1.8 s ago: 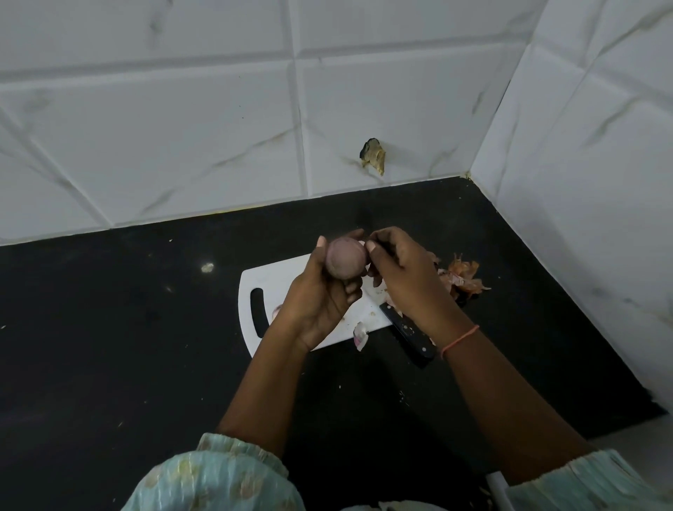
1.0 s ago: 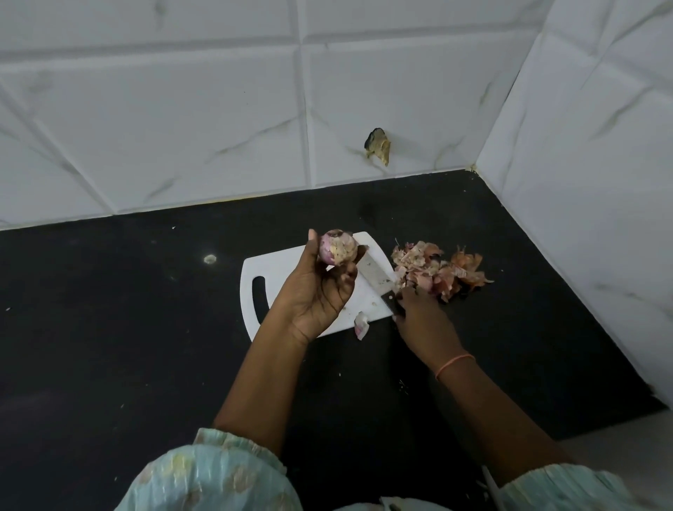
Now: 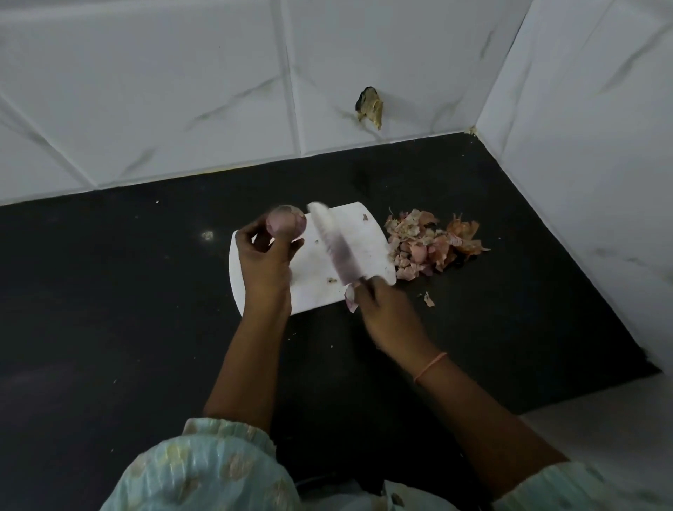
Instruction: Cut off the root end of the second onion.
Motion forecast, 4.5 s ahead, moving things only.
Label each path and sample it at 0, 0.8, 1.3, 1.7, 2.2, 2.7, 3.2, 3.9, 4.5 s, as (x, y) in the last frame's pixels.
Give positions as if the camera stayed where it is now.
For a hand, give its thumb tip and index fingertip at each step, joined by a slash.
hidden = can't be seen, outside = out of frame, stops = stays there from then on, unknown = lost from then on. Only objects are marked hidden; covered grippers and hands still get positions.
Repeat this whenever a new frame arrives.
small red onion: (285, 222) (295, 238) (327, 237) (324, 249) (319, 249) (333, 244) (346, 254) stops
black-handled kitchen knife: (345, 263) (337, 272) (369, 233) (371, 237) (345, 230) (360, 229) (366, 246) (357, 248) (359, 253)
left hand: (290, 219)/(271, 218) (299, 234)/(282, 231) (322, 228)/(326, 225) (305, 235)/(331, 240) (304, 235)/(331, 245) (339, 247)/(330, 233) (360, 266)/(339, 244) (353, 258)/(338, 236) (350, 261)/(338, 239)
right hand: (355, 281)/(357, 296) (345, 277)/(355, 280) (376, 254)/(378, 263) (368, 260)/(364, 263) (355, 246)/(357, 270) (364, 246)/(362, 266) (375, 273)/(380, 278) (366, 271)/(372, 271) (371, 280)/(382, 280)

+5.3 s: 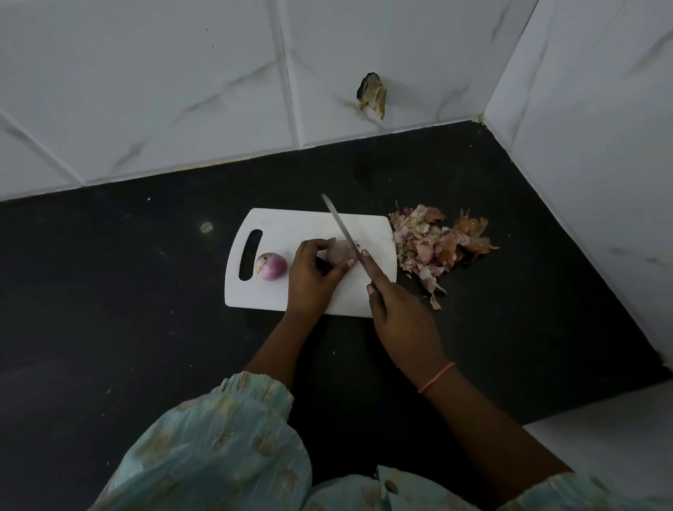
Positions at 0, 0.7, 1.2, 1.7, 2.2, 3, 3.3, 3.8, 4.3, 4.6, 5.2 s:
small red onion: (342, 254) (342, 250) (344, 250) (346, 250) (338, 249) (331, 247) stops
black-handled kitchen knife: (352, 243) (353, 242) (352, 235) (354, 240) (356, 242) (382, 230) (369, 235) (342, 250) (336, 245) stops
left hand: (350, 260)/(336, 243) (342, 250)/(334, 237) (335, 243)/(335, 238) (350, 255)/(337, 229) (341, 254)/(332, 236) (328, 253)/(326, 234) (333, 254)/(324, 240) (331, 252)/(326, 235) (329, 249)/(325, 235) (328, 247)/(323, 236) (333, 253)/(324, 241)
right hand: (370, 289)/(368, 248) (369, 288)/(366, 248) (366, 273)/(362, 237) (367, 270)/(363, 238) (368, 272)/(365, 239) (390, 259)/(396, 223) (374, 262)/(386, 268) (352, 270)/(365, 274) (345, 269)/(359, 265) (346, 271)/(359, 266) (350, 264)/(360, 261)

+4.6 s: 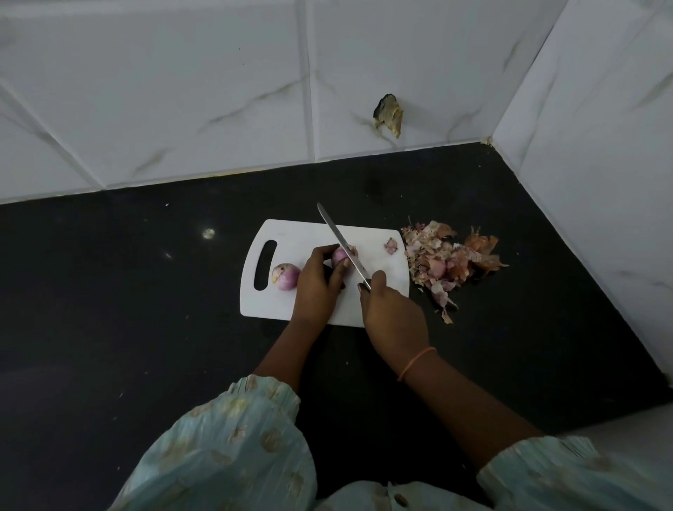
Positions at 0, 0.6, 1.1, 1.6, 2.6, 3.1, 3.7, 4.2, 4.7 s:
small red onion: (345, 257) (345, 259) (349, 268) stops
black-handled kitchen knife: (353, 259) (354, 258) (397, 262) (367, 276) (366, 276) (368, 271) (368, 269) (367, 267) (391, 269)
left hand: (344, 258)/(339, 247) (348, 265)/(339, 252) (355, 268)/(346, 258) (354, 265)/(344, 259) (355, 272)/(347, 262) (357, 273)/(349, 260) (361, 274)/(344, 268) (359, 272)/(338, 270) (356, 274)/(340, 253)
right hand: (361, 282)/(374, 278) (366, 276)/(375, 273) (405, 286)/(417, 291) (376, 297)/(388, 300) (379, 297)/(385, 293) (374, 287)/(383, 281) (375, 283)/(382, 279) (375, 284)/(382, 279) (394, 282)/(398, 269)

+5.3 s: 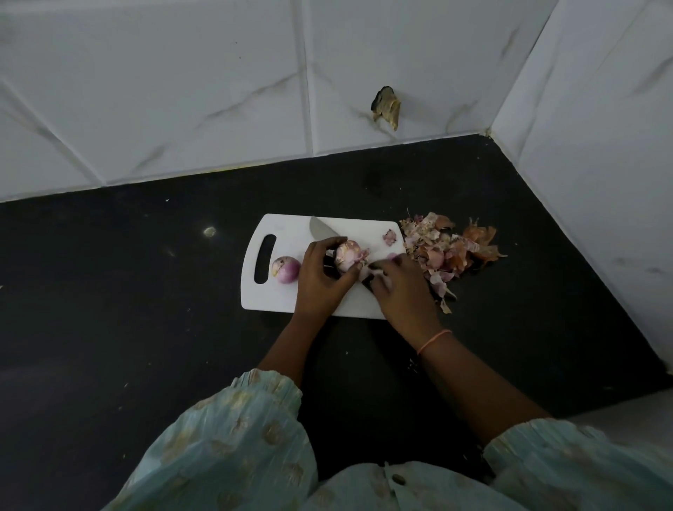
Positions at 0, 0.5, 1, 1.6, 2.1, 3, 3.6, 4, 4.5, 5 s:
small red onion: (350, 256) (355, 257) (378, 236) (372, 235) (379, 228) (371, 219) (346, 261) stops
left hand: (358, 265)/(344, 239) (365, 265)/(352, 241) (375, 246)/(380, 222) (367, 229)/(377, 216) (394, 248)/(375, 211) (387, 238)/(361, 207) (366, 271)/(346, 244) (351, 272)/(341, 246) stops
right hand: (374, 273)/(374, 259) (368, 244)/(363, 242) (398, 227)/(390, 227) (425, 221)/(419, 222) (440, 237)/(428, 218) (394, 217)/(395, 211) (379, 283)/(386, 280) (388, 284)/(392, 293) (376, 279)/(385, 280) (376, 280)/(383, 276)

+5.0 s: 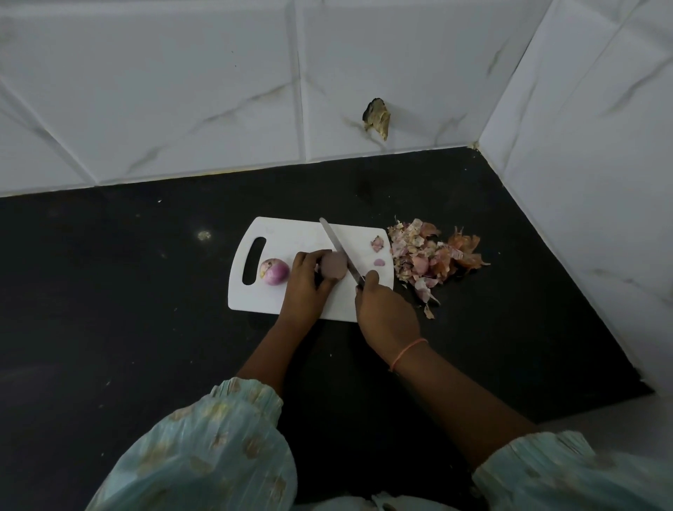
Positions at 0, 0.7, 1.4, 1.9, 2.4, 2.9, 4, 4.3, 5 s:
small red onion: (333, 266) (328, 264) (326, 264) (334, 260) (357, 243) (346, 254) (342, 260) (342, 254) (350, 257)
black-handled kitchen knife: (349, 264) (379, 254) (435, 249) (401, 241) (387, 223) (373, 220) (362, 246) (366, 248) (374, 245)
left hand: (334, 273)/(328, 254) (334, 274)/(322, 253) (338, 268)/(316, 254) (345, 267)/(328, 245) (356, 259)/(351, 227) (332, 240)/(351, 245) (347, 268)/(337, 243) (334, 254)/(331, 238) (353, 270)/(348, 242)
right hand: (362, 283)/(369, 281) (389, 275)/(399, 272) (441, 273)/(456, 257) (401, 258)/(398, 271) (374, 231)/(363, 243) (379, 243)/(373, 257) (372, 261)/(368, 280) (372, 264)/(372, 284) (381, 265)/(384, 280)

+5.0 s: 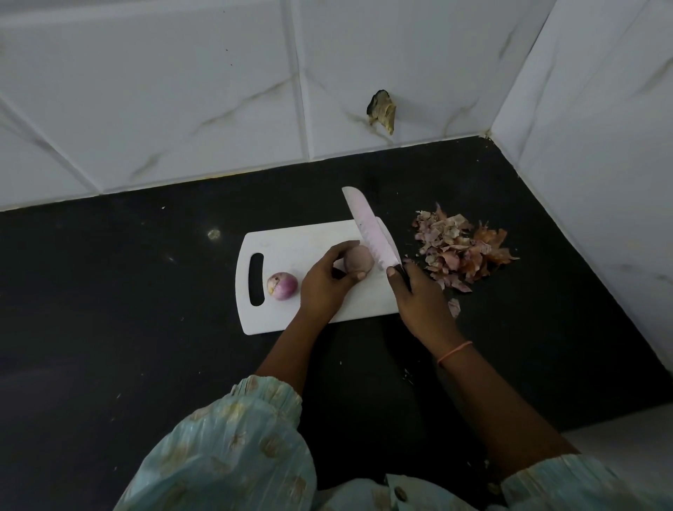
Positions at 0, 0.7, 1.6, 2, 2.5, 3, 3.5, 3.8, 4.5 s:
black-handled kitchen knife: (382, 248) (379, 248) (368, 248) (363, 238) (349, 237) (395, 237) (410, 231) (419, 231) (430, 216)
left hand: (362, 273)/(355, 244) (355, 267)/(351, 240) (356, 264)/(346, 239) (365, 266)/(348, 241) (365, 263)/(349, 245) (368, 264)/(347, 241) (363, 267)/(344, 236) (357, 263)/(341, 238) (348, 255)/(338, 235)
right hand: (390, 269)/(394, 284) (388, 260)/(392, 286) (379, 260)/(385, 292) (363, 244)/(386, 277) (360, 242)/(388, 273) (408, 244)/(416, 273) (417, 237)/(415, 275) (413, 249)/(414, 265) (419, 231)/(414, 238)

